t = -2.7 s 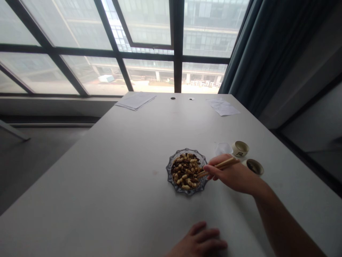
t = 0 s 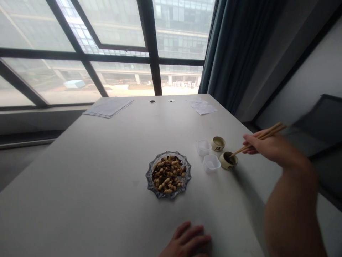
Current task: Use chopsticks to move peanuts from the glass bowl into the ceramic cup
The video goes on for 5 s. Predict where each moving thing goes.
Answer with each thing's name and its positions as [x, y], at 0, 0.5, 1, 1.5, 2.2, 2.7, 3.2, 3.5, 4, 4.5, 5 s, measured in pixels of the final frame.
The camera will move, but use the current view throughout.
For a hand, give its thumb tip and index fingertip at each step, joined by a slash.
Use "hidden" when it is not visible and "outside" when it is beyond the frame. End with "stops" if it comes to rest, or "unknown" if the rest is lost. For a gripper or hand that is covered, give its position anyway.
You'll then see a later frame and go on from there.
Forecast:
pair of wooden chopsticks: [257, 139] [253, 137] [197, 165] [195, 162] [197, 158] [199, 157] [189, 162] [195, 158] [194, 160] [194, 161] [196, 157]
left hand: outside outside outside/[208, 256] outside/[207, 256] outside/[210, 242] stops
right hand: [241, 136]/[243, 141] [236, 133]/[237, 137] [184, 168]/[189, 177] [183, 162]/[186, 171] [184, 157]/[185, 167] [186, 155]/[188, 165] [178, 160]/[182, 170] [182, 156]/[184, 166] [181, 157]/[183, 168] [180, 159]/[182, 169] [184, 154]/[185, 164]

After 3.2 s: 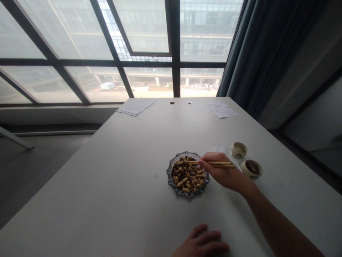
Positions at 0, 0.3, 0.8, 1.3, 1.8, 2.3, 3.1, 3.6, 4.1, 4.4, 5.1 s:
pair of wooden chopsticks: [211, 163] [217, 160] [215, 162] [215, 163] [217, 159] [214, 165] [212, 169] [209, 169] [208, 168] [204, 170] [206, 166]
right hand: [200, 160]/[202, 170] [204, 156]/[204, 166] [203, 158]/[203, 168] [201, 159]/[203, 169] [205, 155]/[205, 165] [201, 164]/[201, 172] [201, 166]/[203, 175] [197, 165]/[199, 176] [196, 164]/[199, 175] [194, 167]/[198, 178] [195, 163]/[197, 173]

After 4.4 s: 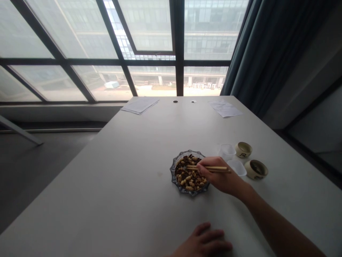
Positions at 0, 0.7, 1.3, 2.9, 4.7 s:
pair of wooden chopsticks: [208, 168] [210, 165] [214, 164] [217, 162] [219, 164]
right hand: [198, 165]/[202, 177] [199, 161]/[201, 171] [203, 159]/[208, 170] [208, 161]/[205, 167] [206, 162]/[205, 168]

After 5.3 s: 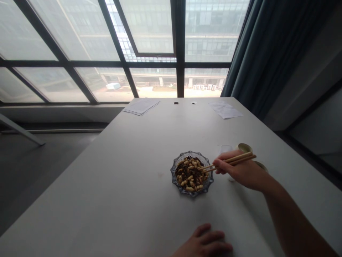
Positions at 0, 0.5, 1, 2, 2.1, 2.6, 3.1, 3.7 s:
pair of wooden chopsticks: [228, 163] [224, 164] [217, 168] [204, 174] [209, 172] [210, 175] [214, 169] [211, 179]
left hand: outside/[229, 250] outside/[230, 250] outside/[231, 251] outside outside outside outside outside/[230, 251]
right hand: [212, 162]/[213, 169] [210, 162]/[210, 170] [205, 164]/[206, 174] [193, 173]/[196, 184] [197, 167]/[200, 179] [197, 171]/[203, 184] [200, 165]/[203, 176] [198, 178]/[205, 188]

